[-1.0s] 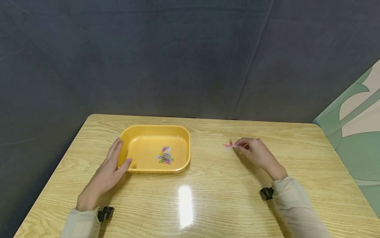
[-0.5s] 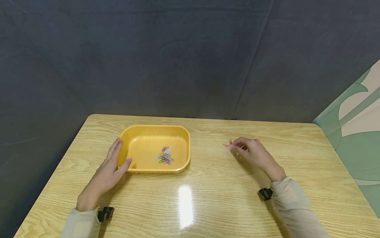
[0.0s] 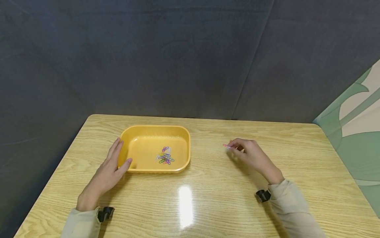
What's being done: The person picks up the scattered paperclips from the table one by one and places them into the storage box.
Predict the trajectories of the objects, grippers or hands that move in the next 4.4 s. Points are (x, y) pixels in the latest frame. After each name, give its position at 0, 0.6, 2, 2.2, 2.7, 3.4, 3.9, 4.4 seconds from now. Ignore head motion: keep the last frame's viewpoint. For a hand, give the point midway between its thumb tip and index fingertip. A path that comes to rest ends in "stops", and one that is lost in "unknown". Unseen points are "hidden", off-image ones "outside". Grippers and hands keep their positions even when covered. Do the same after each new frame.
white paperclip: (229, 147) (224, 147) (208, 147) (204, 153) (193, 168) (193, 168) (194, 170) (195, 173)
right hand: (233, 149) (228, 148) (212, 149) (211, 150) (202, 162) (196, 168) (199, 171) (201, 173)

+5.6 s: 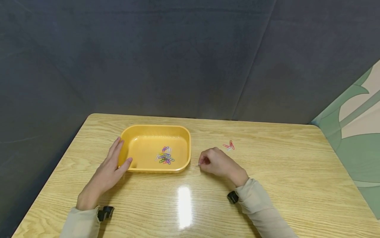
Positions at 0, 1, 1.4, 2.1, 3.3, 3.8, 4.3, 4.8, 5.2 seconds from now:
white paperclip: (198, 165) (200, 153) (198, 148) (187, 144) (173, 144) (169, 147) (167, 150) stops
right hand: (205, 166) (205, 154) (202, 149) (190, 145) (176, 144) (173, 148) (172, 150) stops

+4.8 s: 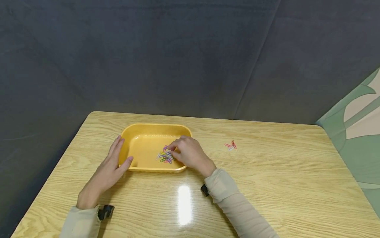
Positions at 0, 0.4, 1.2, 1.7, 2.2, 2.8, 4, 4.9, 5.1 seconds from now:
right hand: (173, 151) (173, 150) (176, 146) (182, 145) (193, 142) (205, 140) (226, 140) (238, 143) (238, 144)

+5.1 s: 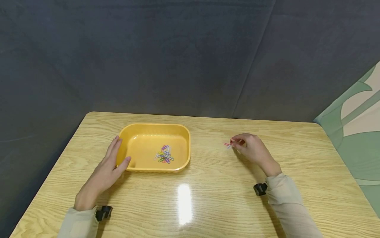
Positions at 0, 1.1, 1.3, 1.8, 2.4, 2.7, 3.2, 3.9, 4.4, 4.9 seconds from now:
pinkish-red paperclip: (233, 145) (234, 144) (234, 144) (235, 144) (235, 143) (235, 143) (235, 142) (233, 143) (229, 143) (224, 143)
right hand: (237, 143) (237, 145) (238, 145) (238, 145) (239, 144) (239, 144) (237, 144) (235, 145) (232, 146) (227, 145)

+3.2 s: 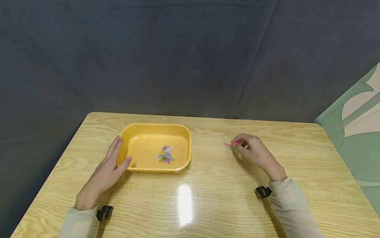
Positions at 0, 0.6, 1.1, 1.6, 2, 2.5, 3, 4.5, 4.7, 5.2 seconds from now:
pinkish-red paperclip: (236, 143) (234, 143) (229, 144) (225, 144) (220, 144) (214, 144) (207, 142) (176, 146) (174, 147) (171, 147)
right hand: (238, 145) (236, 145) (232, 146) (227, 146) (223, 146) (217, 146) (210, 144) (181, 147) (179, 147) (176, 147)

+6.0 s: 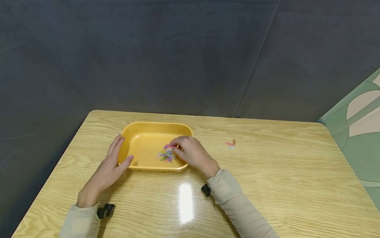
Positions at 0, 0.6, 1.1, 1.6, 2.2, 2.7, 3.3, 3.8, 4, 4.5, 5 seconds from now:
pinkish-red paperclip: (171, 147) (171, 148) (172, 148) (174, 150) (177, 152) stops
right hand: (175, 148) (175, 148) (175, 148) (174, 147) (180, 145) (188, 144) (199, 141) (207, 142) (212, 142) (218, 144) (226, 145)

